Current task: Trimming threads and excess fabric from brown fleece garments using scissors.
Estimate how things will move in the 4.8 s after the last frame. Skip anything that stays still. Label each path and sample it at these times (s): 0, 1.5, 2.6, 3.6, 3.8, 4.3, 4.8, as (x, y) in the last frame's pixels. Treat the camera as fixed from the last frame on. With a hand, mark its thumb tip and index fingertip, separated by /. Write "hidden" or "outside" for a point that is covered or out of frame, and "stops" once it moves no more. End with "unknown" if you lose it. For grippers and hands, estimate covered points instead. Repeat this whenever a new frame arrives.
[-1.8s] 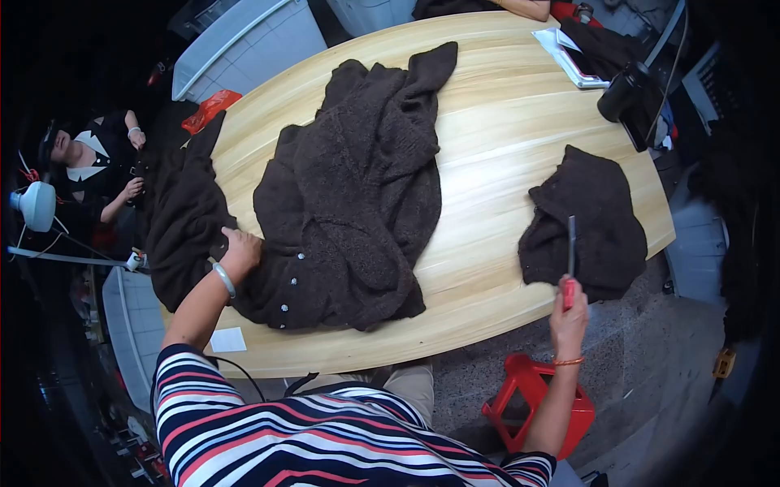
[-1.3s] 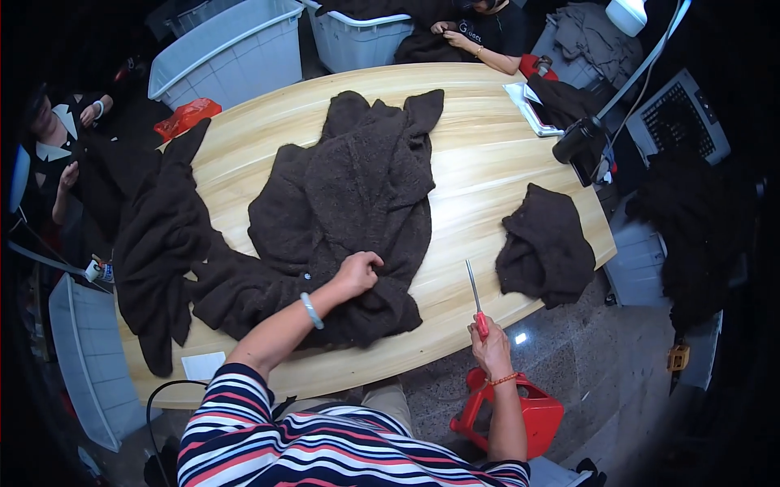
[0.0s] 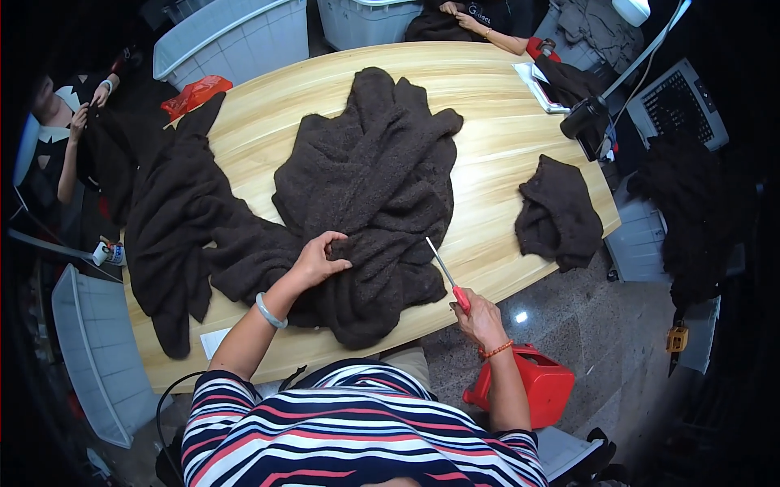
red-handled scissors: (451, 280) (417, 287) (465, 134) (356, 285) (352, 289) (363, 258) (355, 269)
left hand: (346, 263)/(345, 239) (374, 241)/(369, 234) (319, 295)/(327, 285) (317, 258)/(317, 255) (318, 261)/(318, 260) (319, 225)/(323, 224) (323, 234)/(322, 238)
right hand: (455, 304)/(459, 290) (426, 317)/(436, 313) (465, 173)/(464, 157) (370, 300)/(379, 289) (369, 305)/(380, 296) (374, 280)/(382, 270) (370, 285)/(382, 277)

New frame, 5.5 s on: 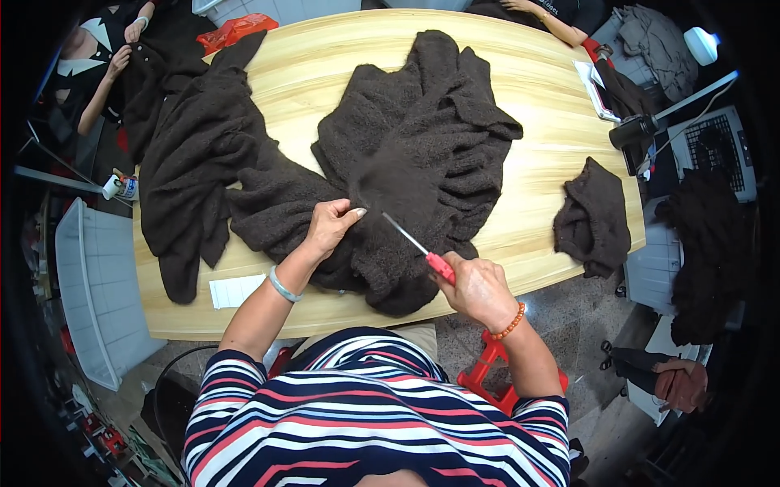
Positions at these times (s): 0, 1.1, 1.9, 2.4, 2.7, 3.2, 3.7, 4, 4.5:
red-handled scissors: (424, 251) (502, 237) (417, 188) (609, 151) (507, 189) (461, 255) (438, 269) (437, 272) (447, 269)
brown fleece cardigan: (420, 195) (404, 173) (420, 189) (405, 213) (425, 234) (420, 234) stops
left hand: (361, 212)/(360, 217) (259, 93)/(272, 95) (387, 284)/(397, 254) (173, 114)/(175, 62) (389, 168)/(388, 163) (393, 185)/(392, 178) (380, 191)/(382, 188) (379, 204)/(381, 200) (369, 161)/(385, 174)
right hand: (434, 278)/(449, 272) (496, 262)/(503, 254) (420, 226)/(428, 200) (568, 210)/(576, 186) (505, 216)/(512, 205) (466, 277)/(475, 268) (450, 292)/(462, 285) (450, 298)/(461, 289) (455, 295)/(464, 284)

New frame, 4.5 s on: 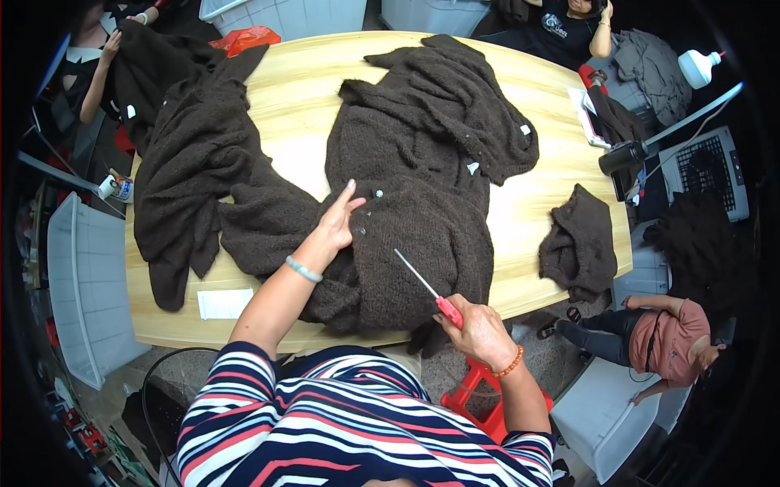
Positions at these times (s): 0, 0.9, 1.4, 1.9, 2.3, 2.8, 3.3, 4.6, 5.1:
red-handled scissors: (434, 293) (454, 227) (434, 259) (436, 275) (443, 300) (442, 339) (450, 353) hidden hidden
brown fleece cardigan: (408, 252) (401, 249) (390, 265) (404, 251) (404, 264) (406, 263) (409, 261) (484, 313) (661, 270)
left hand: (362, 184)/(376, 198) (409, 161)/(410, 160) (396, 202)/(403, 199) (390, 210)/(400, 206) (395, 230)/(395, 233) (390, 299)/(394, 294) (408, 312)/(421, 305) (575, 421)/(608, 423) (690, 221)/(699, 220)
right hand: (441, 318)/(450, 308) (459, 253)/(470, 254) (445, 287)/(456, 282) (439, 306)/(451, 301) (441, 329)/(455, 323) (446, 365)/(457, 356) (451, 378)/(462, 371) (563, 391)/(576, 366) (672, 257)/(687, 245)

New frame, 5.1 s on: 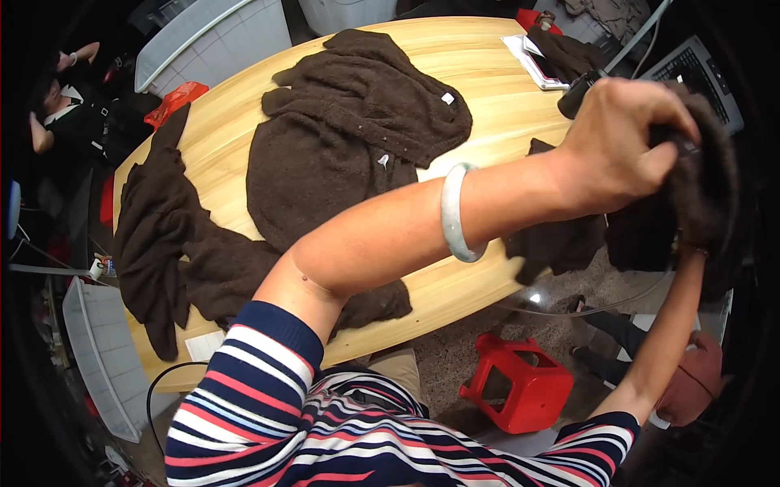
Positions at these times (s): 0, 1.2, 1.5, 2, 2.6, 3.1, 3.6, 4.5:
red-handled scissors: hidden (501, 259) (496, 246) (409, 291) (306, 347) (301, 370) (296, 367) (275, 330)
brown fleece cardigan: (652, 219) (541, 194) stops
brown fleece cardigan: (375, 95) (368, 103) (348, 108) (283, 254) (298, 255) (291, 264) (293, 257) (294, 254)
left hand: (663, 153)/(678, 147) (428, 150)/(437, 142) (327, 139)/(353, 122) (297, 359)/(301, 329) (266, 340)/(261, 331) (265, 343)/(264, 344) (258, 341)/(257, 335) (243, 313)/(244, 308)
right hand: (666, 197)/(681, 178) (509, 283)/(507, 259) (502, 273)/(500, 246) (419, 317)/(413, 287) (330, 365)/(309, 339) (321, 383)/(316, 365) (319, 381)/(307, 365) (292, 353)/(292, 339)

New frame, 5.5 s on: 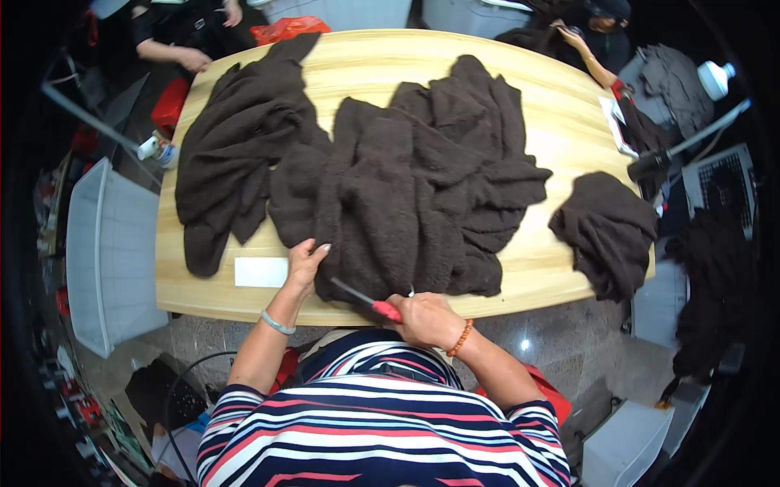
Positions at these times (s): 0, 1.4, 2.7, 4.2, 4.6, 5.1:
red-handled scissors: (370, 301) (509, 283) (492, 265) (444, 271) (429, 273) (431, 258)
brown fleece cardigan: (396, 205) (427, 207) (384, 182) (357, 199) (345, 199) (344, 199)
left hand: (327, 245)/(329, 244) (451, 166)/(447, 166) (355, 120)/(338, 101) (394, 209)/(393, 205) (394, 216)/(387, 215) (395, 209)/(393, 208)
right hand: (393, 318)/(398, 306) (507, 303)/(512, 290) (493, 285)/(498, 273) (455, 293)/(456, 281) (446, 292)/(452, 288) (443, 278)/(449, 276)

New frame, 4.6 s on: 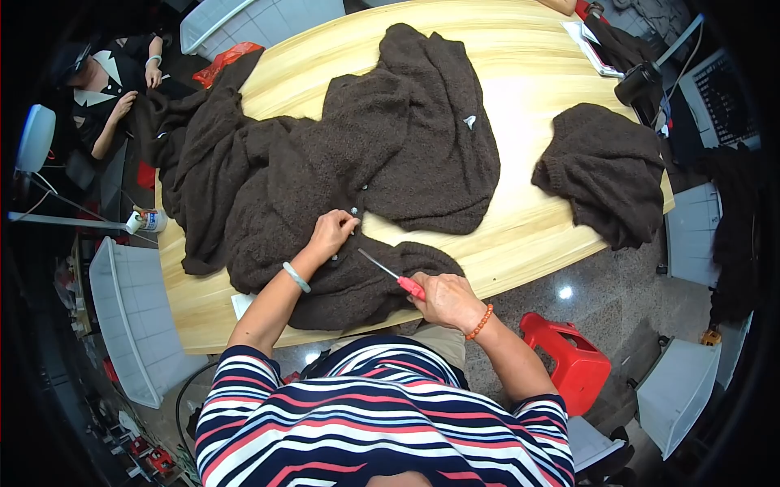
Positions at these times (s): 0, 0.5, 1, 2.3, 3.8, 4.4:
red-handled scissors: (395, 275) (397, 257) (407, 238) (391, 246) (368, 278) (393, 300)
brown fleece cardigan: (305, 217) (308, 215) (304, 218) (294, 190) (281, 202) (298, 231)
left hand: (358, 219)/(351, 219) (362, 209)/(360, 209) (362, 186)/(360, 179) (339, 239)/(339, 228) (336, 208)/(340, 222) (354, 250)/(352, 245)
right hand: (416, 291)/(425, 285) (414, 276)/(422, 271) (426, 259)/(430, 255) (414, 271)/(417, 267) (399, 305)/(398, 298) (412, 317)/(419, 310)

